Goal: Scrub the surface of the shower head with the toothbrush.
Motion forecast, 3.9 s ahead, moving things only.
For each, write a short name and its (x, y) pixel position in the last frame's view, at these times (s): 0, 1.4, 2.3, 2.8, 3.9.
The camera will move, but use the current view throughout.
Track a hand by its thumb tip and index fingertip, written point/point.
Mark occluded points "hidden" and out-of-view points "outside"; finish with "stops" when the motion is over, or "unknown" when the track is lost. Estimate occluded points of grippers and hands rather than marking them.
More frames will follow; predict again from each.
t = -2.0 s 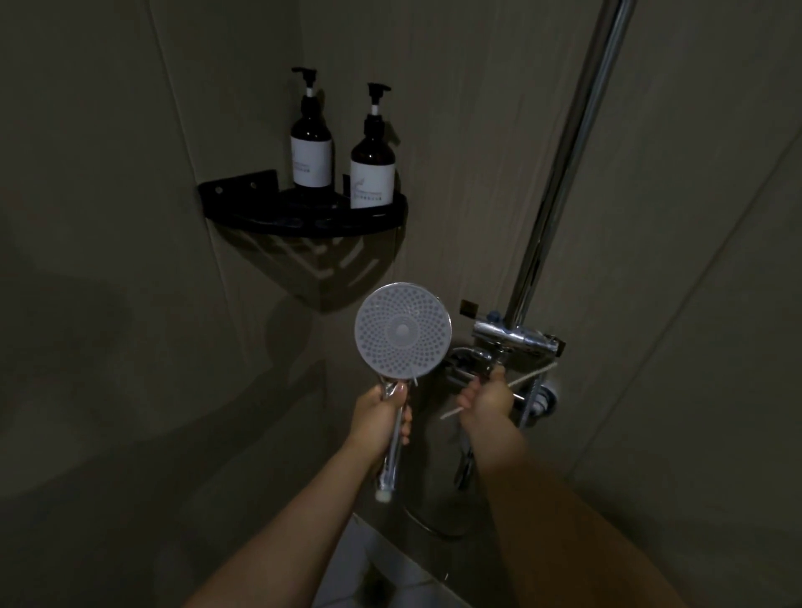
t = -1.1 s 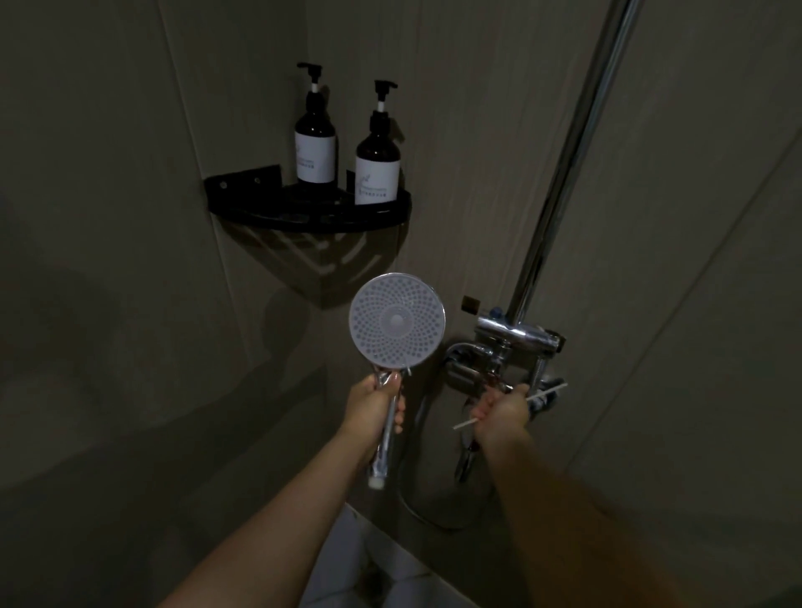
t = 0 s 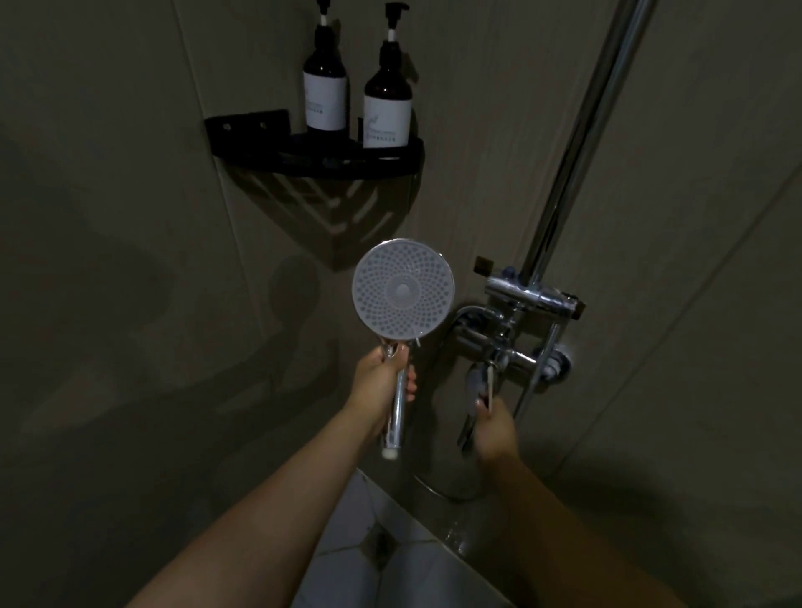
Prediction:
round chrome handheld shower head: (402, 306) (391, 402) (383, 410) (375, 414) (354, 421)
white toothbrush: (490, 394) (499, 382) (500, 381) (502, 383) (494, 405)
chrome faucet lever: (477, 390) (469, 405) (468, 407) (467, 411) (456, 435)
left hand: (405, 348)/(411, 357) (399, 424)/(402, 438) (390, 433)/(394, 444) (382, 436)/(386, 446) (362, 444)/(366, 454)
right hand: (481, 402)/(478, 404) (480, 386)/(476, 379) (478, 387)/(483, 374) (476, 389)/(481, 373) (474, 402)/(469, 399)

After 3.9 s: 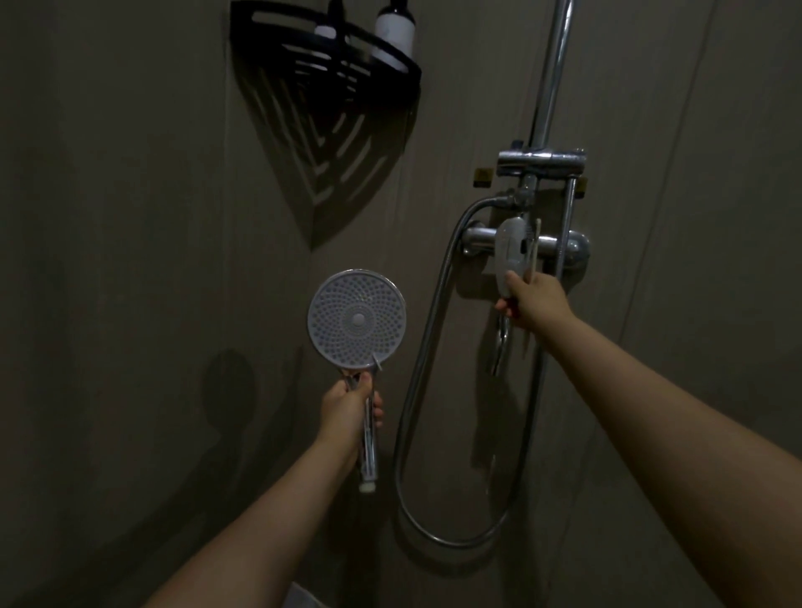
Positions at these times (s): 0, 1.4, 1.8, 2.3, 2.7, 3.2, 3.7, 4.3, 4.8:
round chrome handheld shower head: (358, 335) (341, 343) (351, 335) (343, 341) (335, 342) (332, 333) (321, 327) (321, 326) (339, 323)
white toothbrush: (533, 268) (527, 493) (546, 404) (537, 416) (529, 401) (497, 303) (482, 293) (456, 358) (458, 347)
left hand: (368, 374)/(375, 383) (350, 384)/(358, 396) (361, 378)/(368, 392) (353, 383)/(360, 396) (345, 383)/(351, 397) (341, 375)/(347, 388) (329, 369)/(334, 382) (329, 366)/(334, 380) (347, 364)/(353, 377)
right hand: (510, 270)/(500, 281) (548, 501)/(535, 516) (582, 428)/(561, 442) (578, 441)/(558, 461) (566, 429)/(547, 447) (508, 312)/(512, 322) (491, 298)/(492, 300) (463, 368)/(472, 373) (466, 357)/(466, 368)

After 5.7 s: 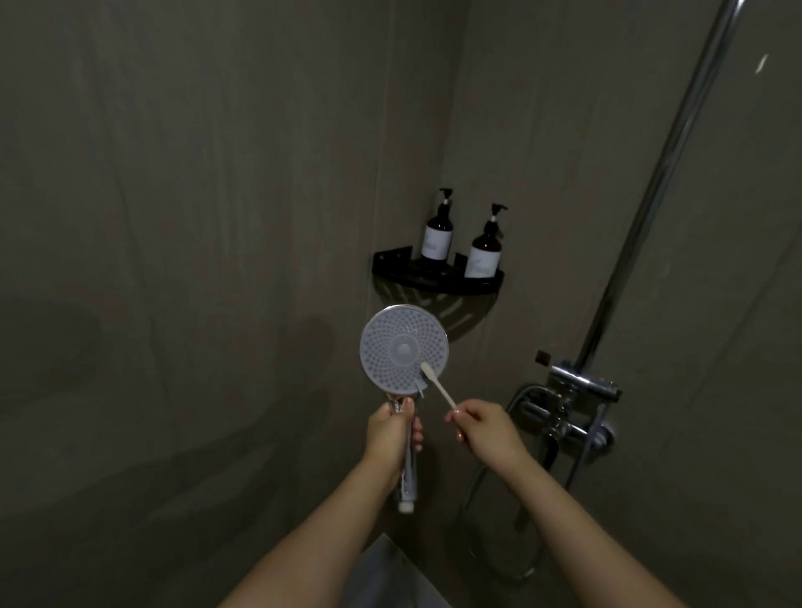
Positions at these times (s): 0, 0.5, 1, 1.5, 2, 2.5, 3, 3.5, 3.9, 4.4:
round chrome handheld shower head: (403, 364) (383, 361) (366, 354) (348, 353) (355, 352) (350, 350) (363, 351) (363, 356) (350, 357) (358, 359)
white toothbrush: (445, 394) (413, 343) (395, 342) (368, 353) (381, 328) (393, 330) (394, 341) (384, 342) (380, 360) (388, 358)
left hand: (410, 403)/(418, 410) (389, 403)/(394, 410) (368, 396)/(372, 405) (353, 394)/(357, 402) (352, 391)/(356, 402) (346, 390)/(349, 402) (360, 397)/(364, 406) (361, 400)/(366, 413) stops
right hand: (454, 411)/(445, 424) (417, 349)/(413, 376) (403, 345)/(399, 361) (389, 347)/(386, 362) (385, 340)/(380, 351) (396, 339)/(393, 352) (403, 351)/(399, 358) (394, 350)/(390, 358) (396, 361)/(395, 370) (398, 363)/(397, 371)

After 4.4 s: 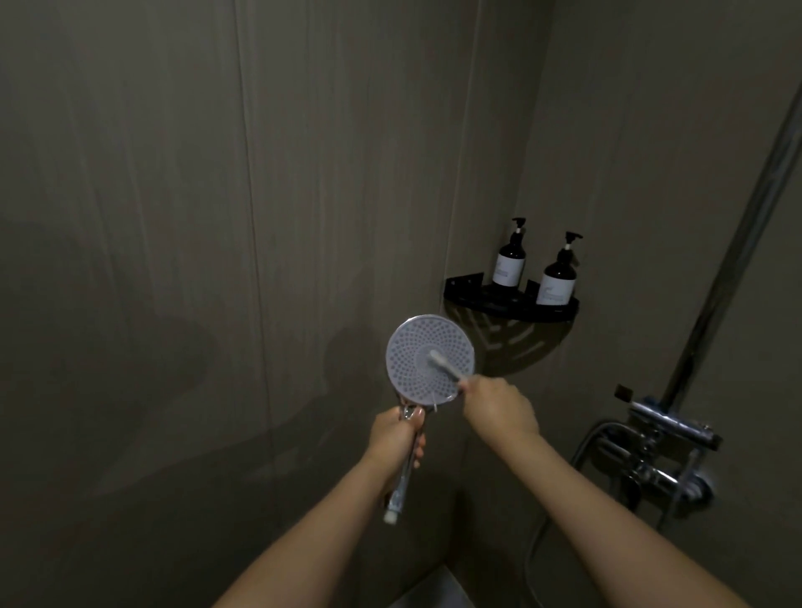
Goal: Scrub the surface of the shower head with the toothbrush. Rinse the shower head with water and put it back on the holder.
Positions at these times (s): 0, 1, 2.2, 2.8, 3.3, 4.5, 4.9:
round chrome handheld shower head: (427, 374) (448, 374) (471, 385) (460, 386) (445, 371) (433, 306) (434, 303)
white toothbrush: (455, 375) (465, 367) (480, 389) (468, 370) (495, 390) (515, 309) (518, 313)
left hand: (423, 411)/(426, 423) (441, 416)/(447, 428) (466, 427)/(473, 441) (450, 426)/(453, 444) (444, 414)/(452, 423) (428, 330)/(430, 336) (429, 329)/(431, 333)
right hand: (464, 380)/(463, 389) (473, 382)/(469, 393) (502, 405)/(497, 414) (482, 378)/(484, 390) (511, 397)/(506, 413) (496, 292)/(506, 293) (501, 290)/(507, 296)

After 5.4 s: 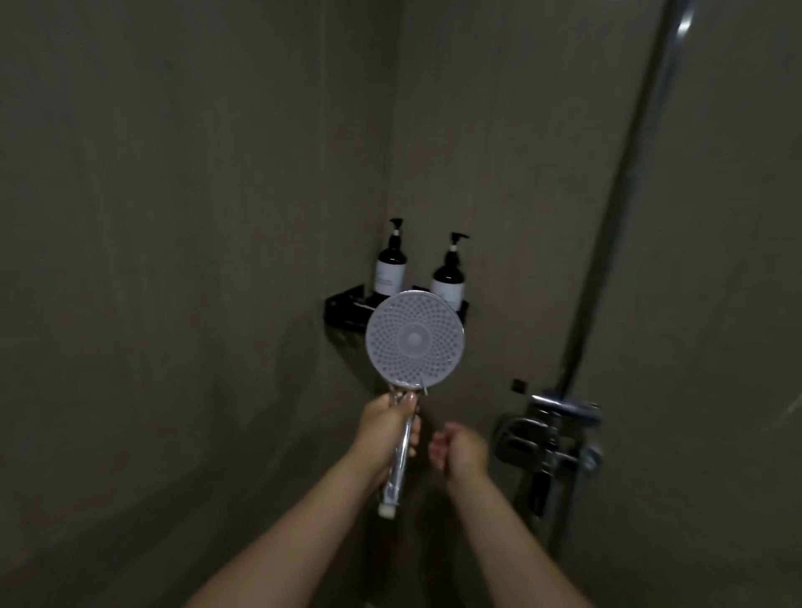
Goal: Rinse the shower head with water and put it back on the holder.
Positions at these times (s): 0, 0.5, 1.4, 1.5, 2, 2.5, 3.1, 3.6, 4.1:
round chrome handheld shower head: (412, 355) (646, 494) (594, 548) (591, 542) (589, 498) (617, 504) (615, 472) (628, 490) (630, 498)
left hand: (414, 398)/(417, 410) (643, 553)/(658, 583) (573, 605)/outside (573, 597)/outside (580, 475)/(563, 459) (609, 480)/(582, 457) (626, 501)/(619, 485) (625, 507)/(612, 488) (628, 513)/(611, 494)
right hand: (445, 432)/(439, 424) (677, 560)/(667, 540) (596, 493)/(611, 465) (582, 505)/(610, 456) (615, 510)/(626, 448) (633, 474)/(642, 454) (645, 440)/(649, 430) (623, 452)/(655, 410) (662, 420)/(654, 424)

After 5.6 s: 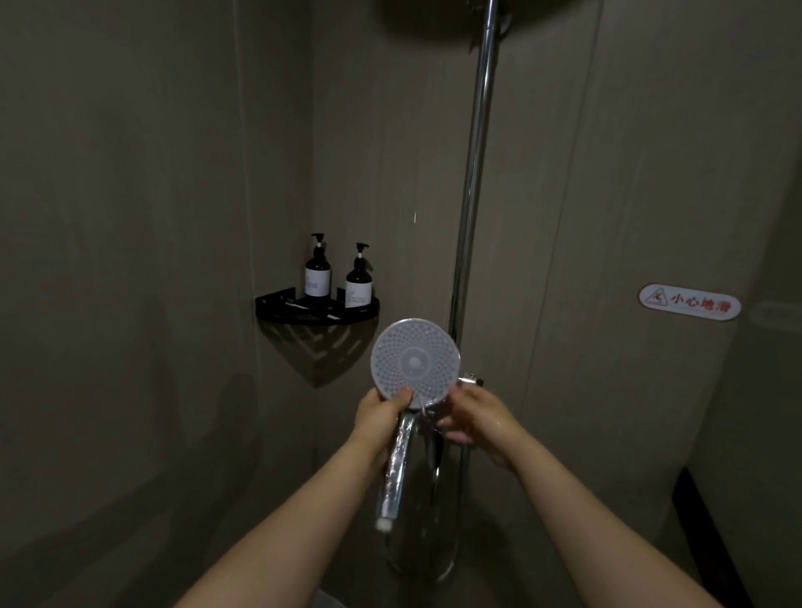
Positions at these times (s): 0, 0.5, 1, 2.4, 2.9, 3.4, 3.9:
round chrome handheld shower head: (412, 377) (422, 383) (407, 389) (428, 417) (435, 403) (433, 404) (429, 412)
left hand: (411, 394)/(408, 385) (401, 371)/(399, 367) (373, 371)/(373, 370) (419, 389)/(375, 359) (430, 412)/(419, 397) (408, 383)/(401, 392) (406, 383)/(396, 399)
right hand: (443, 387)/(437, 392) (460, 452)/(473, 442) (474, 411)/(474, 434) (436, 469)/(431, 460) (431, 454)/(434, 449) (430, 454)/(437, 449) (428, 460)/(434, 453)

